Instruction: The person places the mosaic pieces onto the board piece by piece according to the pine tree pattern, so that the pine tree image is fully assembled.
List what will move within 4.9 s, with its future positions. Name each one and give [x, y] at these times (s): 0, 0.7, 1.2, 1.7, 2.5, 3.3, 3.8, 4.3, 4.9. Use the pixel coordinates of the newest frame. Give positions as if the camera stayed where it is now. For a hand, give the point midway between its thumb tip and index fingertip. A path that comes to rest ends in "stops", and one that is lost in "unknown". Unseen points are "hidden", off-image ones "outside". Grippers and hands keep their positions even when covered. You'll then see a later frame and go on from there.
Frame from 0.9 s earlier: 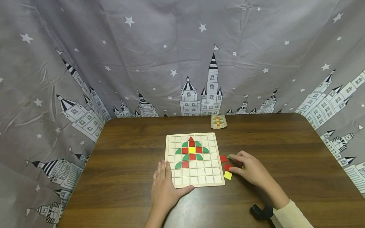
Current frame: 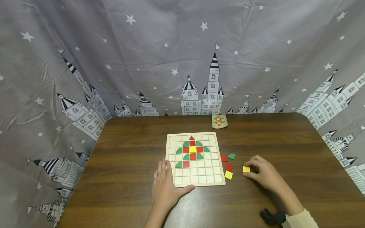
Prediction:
yellow square tile: [246, 169] [245, 169] [224, 166] [196, 166] [193, 165] stops
right hand: [236, 169] [235, 170] [214, 166] [188, 168] [184, 168] [184, 166] [184, 166] [191, 162] [216, 157]

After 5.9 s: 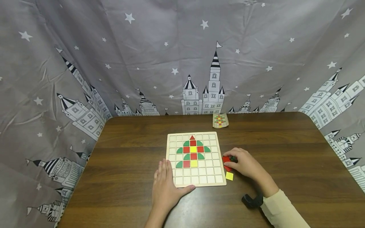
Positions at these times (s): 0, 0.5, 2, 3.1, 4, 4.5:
red square tile: [226, 159] [216, 157] [202, 164] stops
right hand: [217, 159] [207, 158] [192, 165] [205, 158] [227, 160] [226, 159]

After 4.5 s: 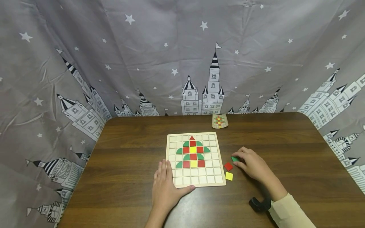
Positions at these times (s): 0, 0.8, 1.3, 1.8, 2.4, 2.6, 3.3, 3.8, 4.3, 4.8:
green quarter-circle tile: [234, 159] [229, 156] [209, 160] [208, 162] stops
right hand: [226, 159] [218, 157] [200, 161] [198, 162] [198, 164] [198, 164] [222, 156] [221, 165] stops

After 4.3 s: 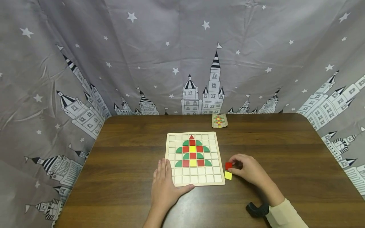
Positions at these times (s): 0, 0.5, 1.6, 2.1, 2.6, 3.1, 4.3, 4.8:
red square tile: [229, 165] [226, 165] [222, 163] [195, 168] [193, 171] stops
right hand: [221, 166] [219, 165] [212, 164] [187, 168] [185, 170] [184, 171] [196, 171] [222, 174]

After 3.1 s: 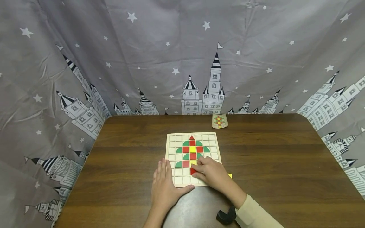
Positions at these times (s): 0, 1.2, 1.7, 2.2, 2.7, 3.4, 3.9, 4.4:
yellow square tile: [230, 175] [230, 175] [230, 175] [229, 179] [228, 176] [196, 180] stops
right hand: [185, 171] [196, 172] [222, 174] [223, 179] [220, 176] [189, 178] stops

